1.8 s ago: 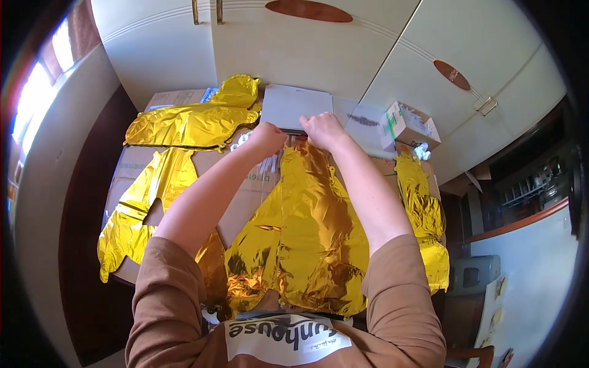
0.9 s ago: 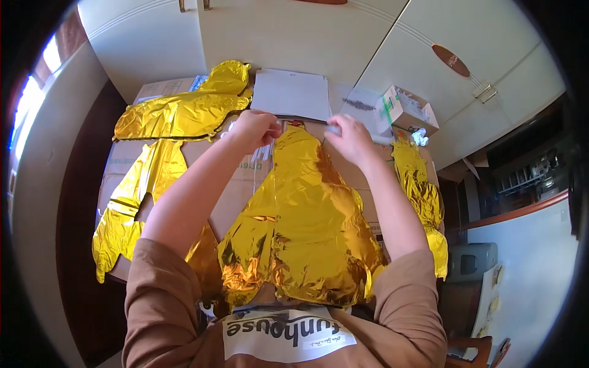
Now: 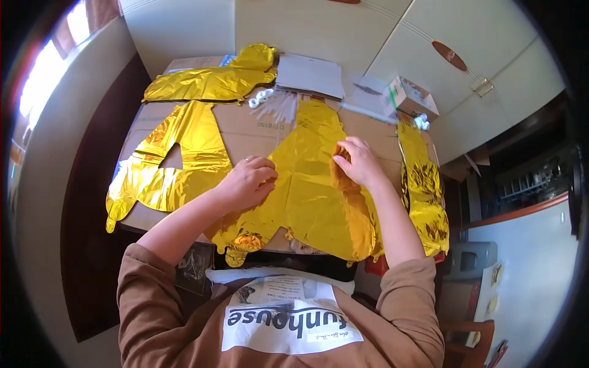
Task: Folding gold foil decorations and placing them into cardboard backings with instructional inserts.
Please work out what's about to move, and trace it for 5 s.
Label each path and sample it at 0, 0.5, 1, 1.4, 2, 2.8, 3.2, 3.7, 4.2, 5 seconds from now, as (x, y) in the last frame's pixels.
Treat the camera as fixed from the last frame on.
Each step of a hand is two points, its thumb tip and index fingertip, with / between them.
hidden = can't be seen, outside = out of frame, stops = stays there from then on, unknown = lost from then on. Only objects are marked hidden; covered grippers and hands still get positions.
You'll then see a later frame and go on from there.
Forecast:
long lobed gold foil balloon: (216, 81) (216, 81) (216, 81) (216, 81) (216, 81) (212, 82) (210, 84) (212, 83) (213, 84) (235, 78)
left hand: (272, 185)/(275, 177) (275, 194)/(277, 183) (280, 205)/(283, 194) (283, 177)/(283, 168) (290, 197)/(295, 186) (261, 87)/(259, 79) (264, 83)/(261, 82) (259, 72)/(259, 68) (262, 86)/(262, 85) (240, 47)/(236, 45)
right hand: (338, 156)/(343, 142) (336, 275)/(339, 236) (368, 235)/(369, 231) (351, 245)/(358, 238) (352, 208)/(347, 195) (320, 191)/(323, 166) (310, 173)/(311, 152) (288, 97)/(288, 96) (276, 83)/(274, 81) (261, 91)/(261, 91)

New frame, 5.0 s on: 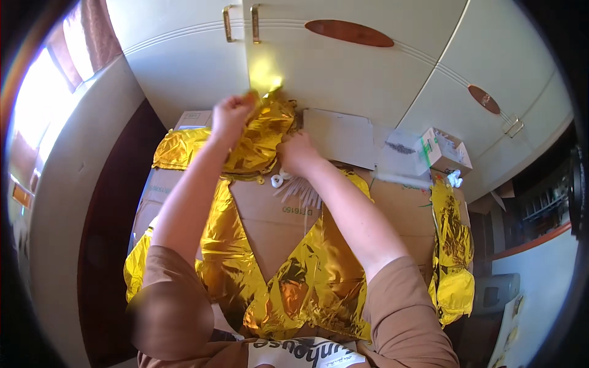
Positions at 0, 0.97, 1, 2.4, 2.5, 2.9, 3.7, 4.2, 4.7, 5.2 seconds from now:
long lobed gold foil balloon: (253, 138) (294, 178) (335, 186) (351, 274) (353, 274) (352, 279) (352, 271) (358, 283) (360, 282) (360, 289)
right hand: (283, 156)/(284, 154) (339, 132)/(328, 83) (365, 132)/(356, 101) (366, 319)/(368, 316) (368, 317)/(369, 314) (370, 317)/(369, 314) (390, 346)/(397, 342) (376, 329)/(370, 329) (365, 338)/(375, 330) (394, 319)/(398, 312)

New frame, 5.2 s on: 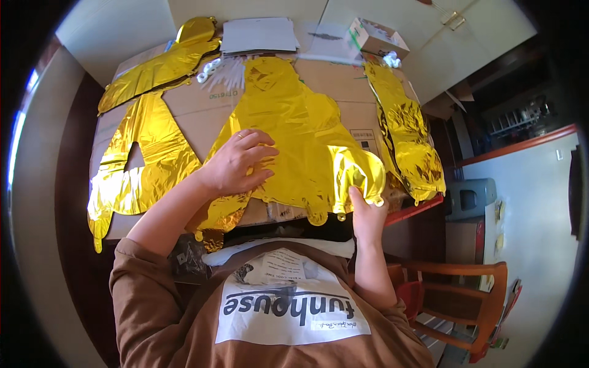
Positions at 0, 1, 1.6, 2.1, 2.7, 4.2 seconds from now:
left hand: (267, 174)/(274, 151) (267, 161)/(272, 136) (267, 160)/(272, 132) (250, 157)/(253, 131) (256, 158)/(257, 131) (277, 165)/(284, 143)

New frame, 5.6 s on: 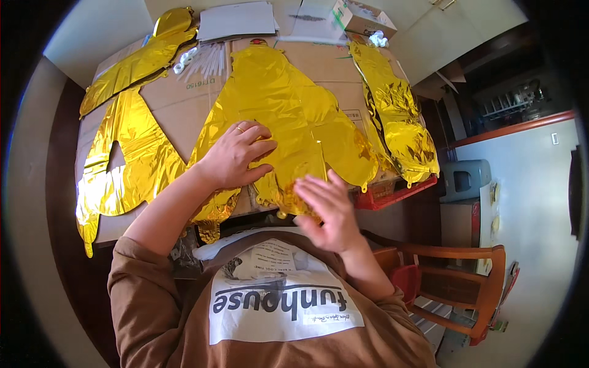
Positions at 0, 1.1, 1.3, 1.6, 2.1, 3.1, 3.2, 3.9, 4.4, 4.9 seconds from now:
left hand: (265, 167)/(274, 144) (262, 166)/(274, 144) (258, 165)/(274, 144) (256, 163)/(274, 144) (260, 165)/(274, 144) (298, 168)/(310, 149) stops
right hand: (298, 212)/(299, 186) (321, 175)/(319, 157) (317, 176)/(317, 157) (314, 179)/(315, 155) (315, 177)/(315, 155) (324, 181)/(316, 162) (329, 189)/(318, 170) (322, 197)/(317, 188) (323, 204)/(318, 194) (326, 206)/(318, 194)

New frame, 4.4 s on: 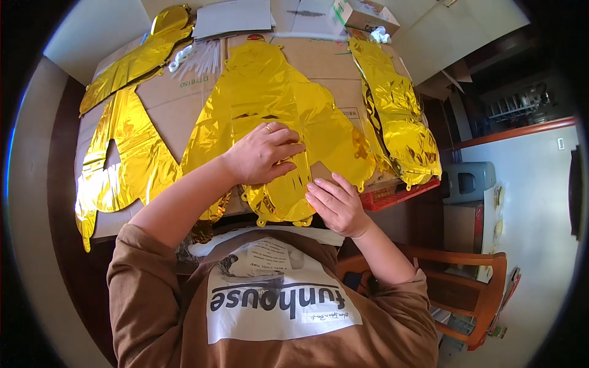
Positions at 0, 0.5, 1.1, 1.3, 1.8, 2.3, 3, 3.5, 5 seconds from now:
long lobed gold foil balloon: (269, 118) (270, 116) (269, 118) (265, 116) (269, 124) (272, 122) (266, 124) (264, 125) (269, 131)
left hand: (291, 168)/(302, 148) (290, 168)/(303, 145) (290, 157)/(302, 139) (292, 164)/(299, 151) (290, 175)/(293, 160) (291, 175)/(294, 161) (291, 175)/(295, 159) (291, 175)/(296, 159) (282, 98)/(288, 90)
right hand: (316, 205)/(312, 195) (319, 207)/(312, 195) (321, 207)/(313, 194) (321, 210)/(312, 194) (329, 179)/(326, 164) (319, 101)/(331, 97) (298, 98)/(300, 94) (301, 116)/(293, 101) (301, 118)/(290, 106)

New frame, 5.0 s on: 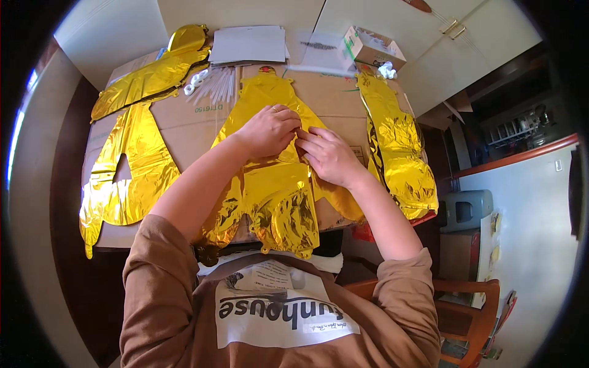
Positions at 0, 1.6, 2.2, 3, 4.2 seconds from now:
left hand: (292, 133)/(298, 125) (268, 121)/(266, 98) (267, 125)/(265, 97) (264, 134)/(263, 110) (292, 129)/(300, 120)
right hand: (308, 154)/(299, 141) (315, 157)/(306, 150) (312, 143)/(307, 131) stops

